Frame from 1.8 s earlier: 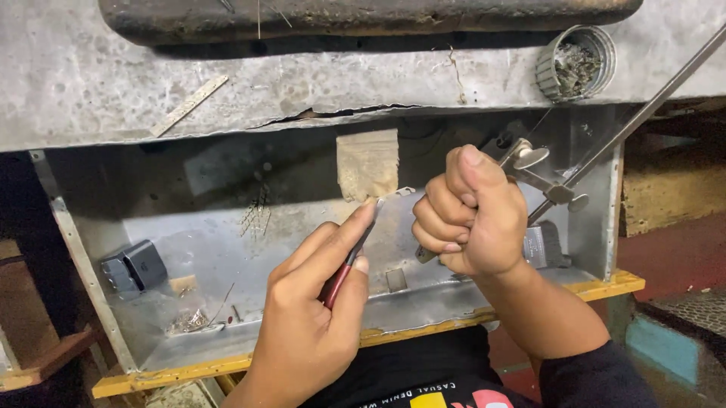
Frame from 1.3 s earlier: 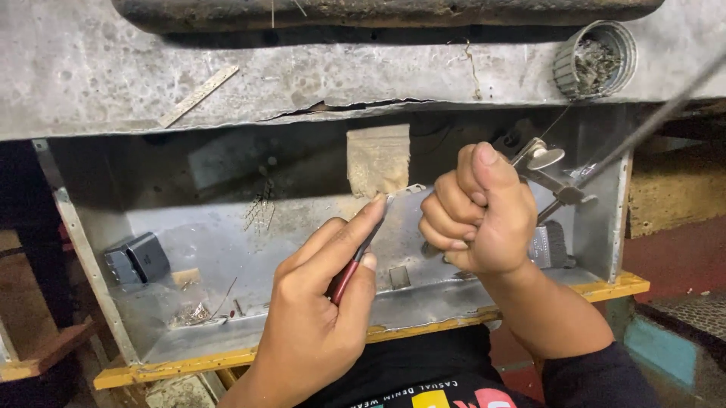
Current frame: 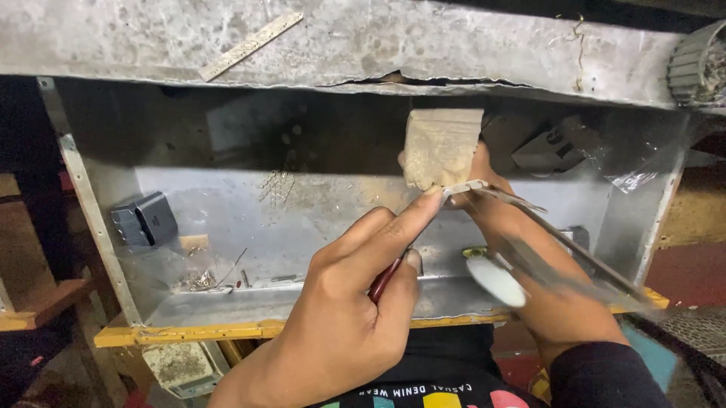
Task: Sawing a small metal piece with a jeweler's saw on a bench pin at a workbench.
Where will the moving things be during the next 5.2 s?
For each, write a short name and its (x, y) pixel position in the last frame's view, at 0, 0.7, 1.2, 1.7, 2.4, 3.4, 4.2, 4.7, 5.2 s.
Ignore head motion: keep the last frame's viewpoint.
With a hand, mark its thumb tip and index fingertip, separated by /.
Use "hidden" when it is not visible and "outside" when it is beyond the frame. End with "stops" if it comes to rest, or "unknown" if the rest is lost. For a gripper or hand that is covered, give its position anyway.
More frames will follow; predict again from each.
jeweler's saw: (550, 272) (537, 248) (539, 255) (510, 233) (525, 266) (520, 227) (544, 254) (502, 210) (550, 201)
red-handled pliers: (388, 272) (386, 276) (389, 278) (390, 279) (391, 280) (395, 278) (398, 283) (399, 278) (400, 276)
right hand: (424, 175)/(441, 184) (432, 182)/(443, 189) (430, 178)/(439, 184) (431, 181)/(438, 186) (432, 181)/(437, 186) (466, 151)/(483, 152) (449, 170)/(449, 169) (451, 157)/(473, 158) (449, 147)/(467, 164)

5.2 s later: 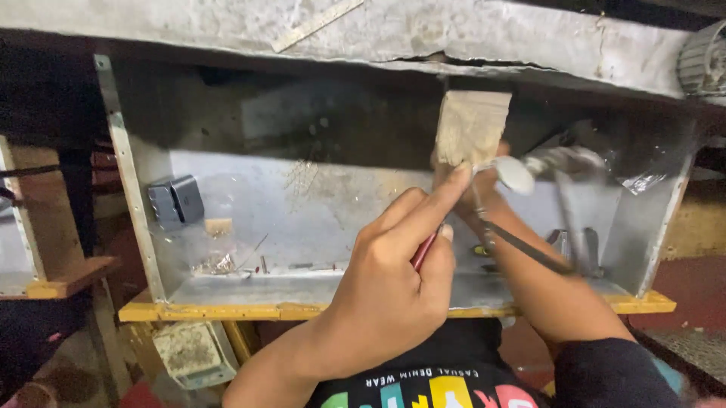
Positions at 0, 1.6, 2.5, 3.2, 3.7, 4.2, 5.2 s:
jeweler's saw: (561, 204) (541, 218) (551, 207) (537, 200) (548, 230) (573, 228) (593, 216)
red-handled pliers: (427, 245) (423, 245) (425, 246) (423, 246) (425, 251) (430, 254) (446, 258)
right hand: (465, 149)/(482, 166) (488, 156)/(471, 145) (447, 173)/(466, 181) (483, 141)/(475, 143) (479, 143)/(459, 132) (484, 154)/(472, 153) (473, 183)/(464, 177)

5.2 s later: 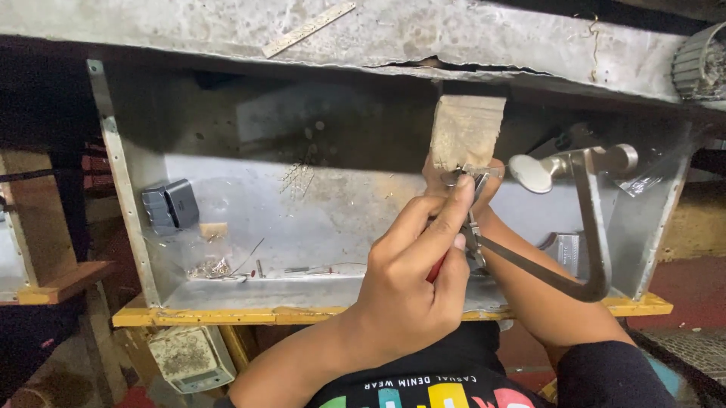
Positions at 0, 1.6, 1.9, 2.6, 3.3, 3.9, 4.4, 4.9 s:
jeweler's saw: (588, 215) (583, 234) (580, 234) (561, 222) (568, 220) (553, 219) (557, 231) (529, 202)
red-handled pliers: (439, 261) (406, 270) (400, 272) (396, 256) stops
small silver metal piece: (482, 171) (465, 182) (461, 184) (456, 173) (456, 173) (449, 170) (454, 176) (444, 172)
left hand: (446, 237)/(467, 182) (419, 253)/(433, 197) (409, 255)/(430, 195) (413, 236)/(430, 179) (415, 241)/(431, 180) (419, 240)/(434, 175) stops
right hand: (467, 182)/(459, 176) (435, 162)/(460, 185) (425, 158)/(455, 196) (418, 151)/(449, 178) (416, 150)/(456, 176) (453, 158)/(463, 168) (412, 152)/(434, 184) (430, 183)/(425, 173)

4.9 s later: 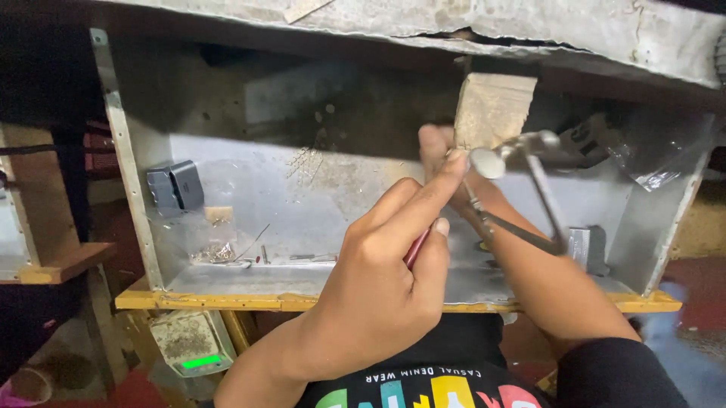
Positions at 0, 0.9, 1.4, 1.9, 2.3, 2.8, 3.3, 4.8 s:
jeweler's saw: (542, 193) (588, 219) (535, 191) (587, 221) (543, 194) (613, 220) (536, 175) (593, 158)
red-handled pliers: (419, 243) (419, 239) (417, 239) (415, 236) (413, 241) (412, 241) (414, 234) (411, 228)
small silver metal piece: (471, 154) (488, 156) (481, 153) (486, 155) (480, 160) (486, 163) (486, 158) (491, 159)
right hand: (440, 171)/(436, 161) (432, 133)/(452, 145) (423, 137)/(437, 161) (436, 132)/(452, 139) (424, 140)/(457, 155) (420, 134)/(463, 154) (417, 136)/(450, 160) (417, 137)/(452, 153)

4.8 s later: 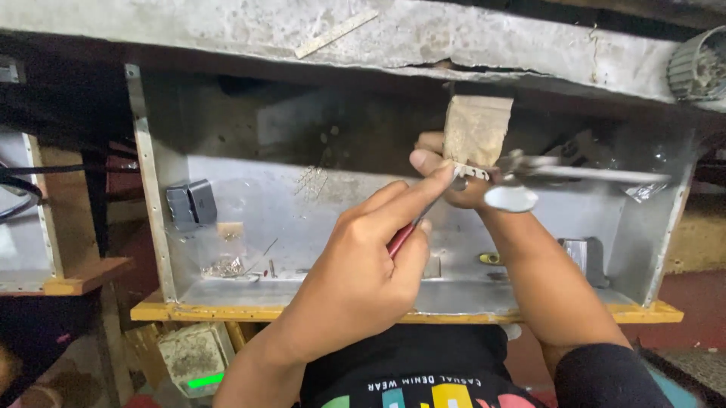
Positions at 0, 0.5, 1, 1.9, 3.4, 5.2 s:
jeweler's saw: (573, 173) (547, 165) (525, 143) (554, 136) (512, 113) (533, 237)
red-handled pliers: (405, 233) (402, 232) (401, 233) (396, 226) (395, 224) (387, 213)
left hand: (420, 231)/(455, 172) (413, 229)/(452, 171) (413, 228)/(451, 171) (406, 226)/(450, 169) (402, 230)/(454, 175) (393, 216)/(449, 171)
right hand: (413, 157)/(446, 171) (420, 158)/(439, 152) (413, 161)/(432, 154) (410, 158)/(439, 176) (429, 171)/(435, 181) (437, 152)/(454, 170)

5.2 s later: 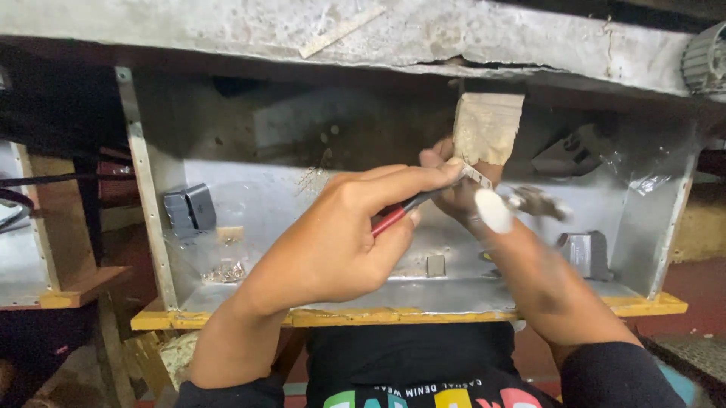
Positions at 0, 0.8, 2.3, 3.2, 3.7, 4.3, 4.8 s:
jeweler's saw: (539, 232) (544, 214) (575, 260) (598, 271) (607, 270) (604, 268) (519, 249)
red-handled pliers: (395, 215) (413, 236) (399, 231) (421, 199) (446, 269) stops
small silver metal piece: (476, 176) (478, 172) (477, 183) (477, 209) (484, 195) (493, 199) (493, 181)
left hand: (401, 219)/(459, 171) (433, 229)/(464, 172) (418, 224)/(460, 175) (440, 192)/(453, 166) (444, 260)/(478, 208) (467, 256)/(483, 208) (470, 248)/(490, 203)
right hand: (439, 148)/(456, 166) (447, 163)/(462, 175) (483, 195)/(483, 209) (496, 214)/(489, 232) (501, 203)/(484, 217) (515, 207)/(488, 215) (457, 186)/(488, 204)

